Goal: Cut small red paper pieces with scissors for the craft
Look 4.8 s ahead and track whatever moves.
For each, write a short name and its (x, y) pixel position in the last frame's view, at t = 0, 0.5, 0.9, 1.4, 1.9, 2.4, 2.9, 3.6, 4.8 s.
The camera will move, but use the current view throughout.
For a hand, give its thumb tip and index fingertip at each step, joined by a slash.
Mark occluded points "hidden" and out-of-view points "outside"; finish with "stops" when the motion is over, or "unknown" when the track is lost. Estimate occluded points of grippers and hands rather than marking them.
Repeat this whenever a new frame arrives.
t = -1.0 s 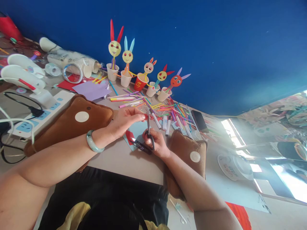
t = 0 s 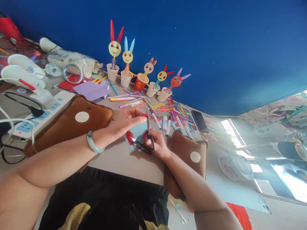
left hand: (147, 118)/(144, 119) (146, 117)/(144, 118) (146, 117)/(143, 119) (145, 116)/(142, 118) (145, 115)/(142, 117) (145, 114)/(141, 117) (144, 113)/(141, 116) (143, 112)/(141, 115) (142, 117)/(140, 118)

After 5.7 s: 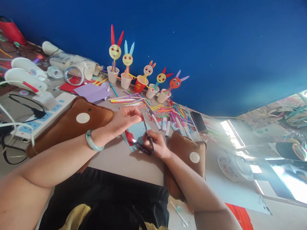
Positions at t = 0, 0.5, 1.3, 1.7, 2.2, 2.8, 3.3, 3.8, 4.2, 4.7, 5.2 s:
black-handled scissors: (146, 129) (158, 124) (157, 123) (157, 123) (157, 123) (157, 123) (150, 129) (147, 130) stops
small red paper piece: (142, 118) (146, 121) (145, 128) (147, 126) (147, 131) (147, 130) (144, 122) stops
left hand: (142, 118)/(140, 120) (147, 121)/(145, 123) (148, 122)/(146, 129) (147, 127)/(145, 128) (147, 132)/(145, 132) (149, 130)/(146, 131) (145, 121)/(144, 122) (142, 119)/(140, 120) stops
right hand: (145, 142)/(148, 145) (149, 131)/(149, 135) (148, 130)/(149, 132) (148, 130)/(149, 133) (148, 131)/(148, 133) (148, 130)/(148, 132) (146, 138)/(148, 141) (147, 141)/(147, 144) stops

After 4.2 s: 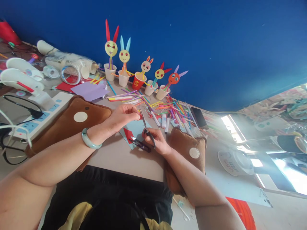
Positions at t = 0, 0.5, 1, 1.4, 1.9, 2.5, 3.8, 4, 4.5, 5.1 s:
black-handled scissors: (146, 127) (146, 127) (145, 127) (145, 127) (153, 124) (155, 119) (136, 126) (117, 125) (102, 119) (143, 124)
small red paper piece: (141, 117) (141, 117) (141, 117) (141, 117) (140, 116) (144, 123) hidden hidden hidden hidden
left hand: (140, 116)/(137, 118) (140, 116)/(138, 118) (140, 116)/(138, 118) (140, 116)/(138, 118) (141, 113)/(140, 117) (144, 121)/(143, 123) (94, 117)/(94, 118) (92, 114)/(92, 114) (90, 113)/(94, 112) (97, 115)/(97, 118)
right hand: (144, 137)/(147, 140) (144, 138)/(147, 140) (144, 137)/(147, 140) (144, 137)/(147, 140) (152, 130)/(149, 137) (146, 128)/(146, 129) (134, 132)/(140, 136) (117, 130)/(124, 133) (104, 126)/(111, 129) (141, 129)/(146, 134)

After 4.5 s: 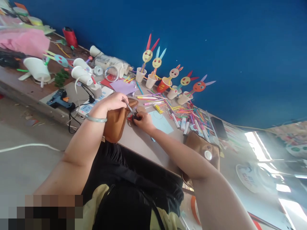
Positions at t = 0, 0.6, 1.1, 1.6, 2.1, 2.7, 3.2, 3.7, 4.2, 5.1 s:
black-handled scissors: (133, 112) (167, 122) (179, 134) (178, 153) (168, 148) (184, 124) (207, 129) (204, 131) (201, 131) (209, 123)
left hand: (125, 106)/(127, 106) (130, 109)/(128, 111) (128, 113)/(126, 114) (136, 114)/(132, 115) (146, 111)/(146, 110) (149, 114)/(146, 111) (150, 114)/(151, 116) (152, 115)/(155, 114) (154, 116)/(157, 118) (157, 116)/(161, 115)
right hand: (133, 118)/(138, 121) (164, 127)/(169, 132) (177, 140)/(182, 144) (180, 160)/(187, 165) (170, 155)/(173, 157) (183, 128)/(184, 131) (206, 132)/(210, 137) (204, 130)/(206, 136) (200, 133)/(205, 138) (204, 125)/(205, 131)

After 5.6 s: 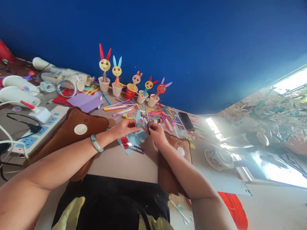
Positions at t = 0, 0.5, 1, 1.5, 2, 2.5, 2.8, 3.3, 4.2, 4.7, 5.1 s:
black-handled scissors: (148, 123) (147, 125) (150, 127) (145, 130) (144, 129) (144, 129) (144, 129) (143, 129) (149, 129) stops
light blue paper scrap with drawn circles: (141, 121) (142, 123) (137, 114) (134, 111) (136, 114) (135, 116) (135, 116) (135, 115) (136, 120) (140, 126) (142, 128)
left hand: (142, 130)/(140, 129) (141, 128)/(138, 130) (136, 120)/(135, 122) (134, 117)/(133, 118) (137, 118)/(136, 122) (138, 122)/(137, 125) (138, 121)/(136, 126) (138, 122)/(136, 126) (139, 126)/(138, 130) (143, 133)/(141, 137) (142, 132)/(139, 135)
right hand: (143, 126)/(147, 129) (142, 129)/(146, 133) (144, 133)/(149, 135) (140, 139)/(145, 141) (141, 137)/(145, 142) (141, 137)/(145, 141) (141, 137)/(145, 142) (140, 137)/(146, 142) (143, 135)/(147, 138) (143, 134)/(147, 137) (143, 134)/(150, 137)

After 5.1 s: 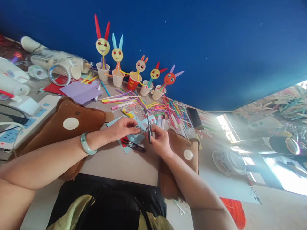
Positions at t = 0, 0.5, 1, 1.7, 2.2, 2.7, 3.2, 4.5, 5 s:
black-handled scissors: (149, 126) (151, 126) (147, 128) (146, 128) (146, 129) (147, 127) (148, 127) (144, 128) (143, 130)
light blue paper scrap with drawn circles: (143, 125) (138, 113) (132, 108) (132, 110) (135, 120) (135, 120) (141, 128) (134, 112) (135, 117)
left hand: (143, 130)/(139, 133) (139, 120)/(137, 121) (134, 113)/(133, 116) (134, 113)/(132, 117) (138, 123)/(137, 125) (139, 123)/(136, 125) (142, 130)/(138, 137) (133, 114)/(130, 113) (134, 120)/(134, 120)
right hand: (144, 131)/(151, 136) (144, 133)/(152, 135) (144, 135)/(154, 139) (144, 135)/(153, 138) (142, 137)/(151, 140) (142, 133)/(152, 138) (143, 133)/(149, 137) (140, 138)/(151, 140) (139, 138)/(149, 142)

